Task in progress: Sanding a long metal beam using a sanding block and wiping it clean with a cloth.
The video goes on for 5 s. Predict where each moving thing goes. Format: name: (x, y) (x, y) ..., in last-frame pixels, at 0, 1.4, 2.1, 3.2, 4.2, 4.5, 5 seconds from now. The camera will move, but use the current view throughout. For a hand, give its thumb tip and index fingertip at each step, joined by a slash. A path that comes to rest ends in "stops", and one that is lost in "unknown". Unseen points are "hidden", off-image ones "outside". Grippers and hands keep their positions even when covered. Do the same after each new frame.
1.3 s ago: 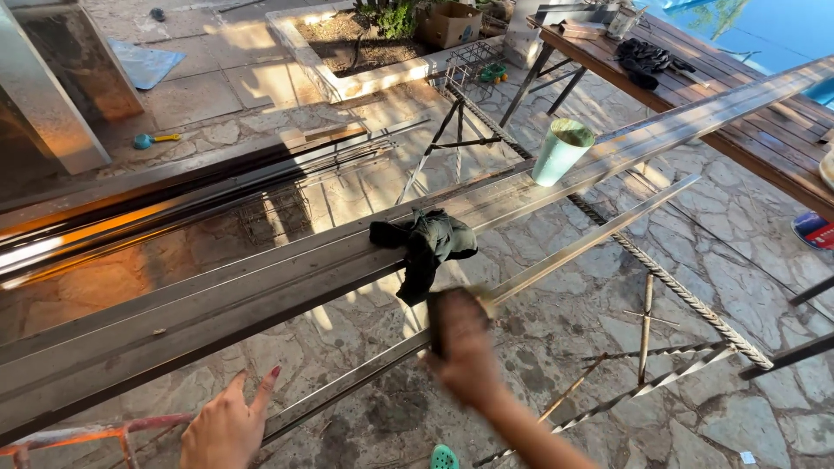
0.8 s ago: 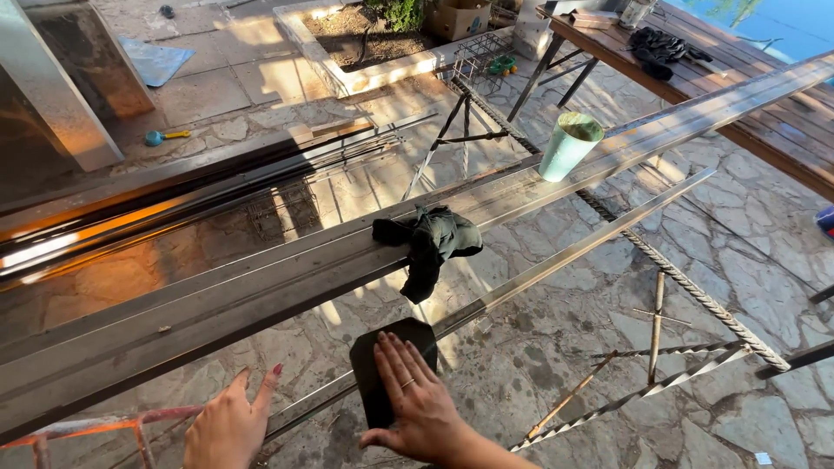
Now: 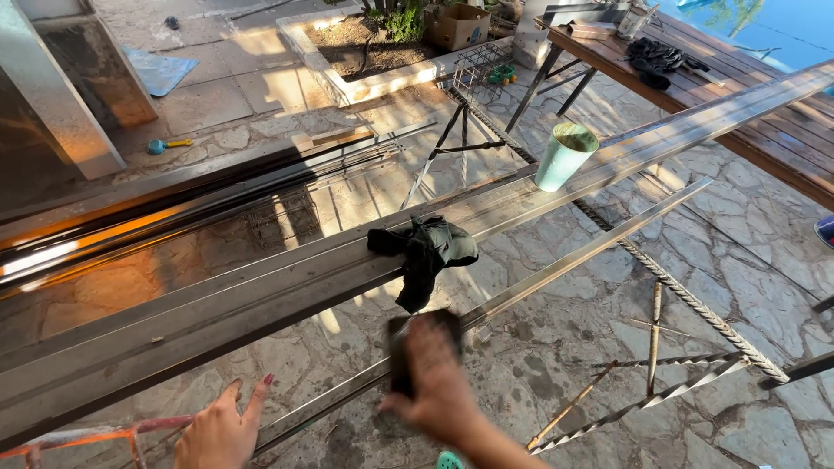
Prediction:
dark sanding pad: (424, 349) (580, 250) (482, 315) (380, 385) (379, 361) (321, 417) (345, 381)
left hand: (269, 379)/(235, 383) (234, 371)/(203, 390) (246, 368)/(223, 401) (298, 401)/(271, 374) (449, 338)/(358, 337) (376, 375)/(276, 399) (415, 329)/(302, 358)
right hand: (379, 402)/(411, 322) (550, 262)/(557, 251) (441, 365)/(466, 292) (365, 409)/(384, 343) (507, 243)/(519, 216) stops

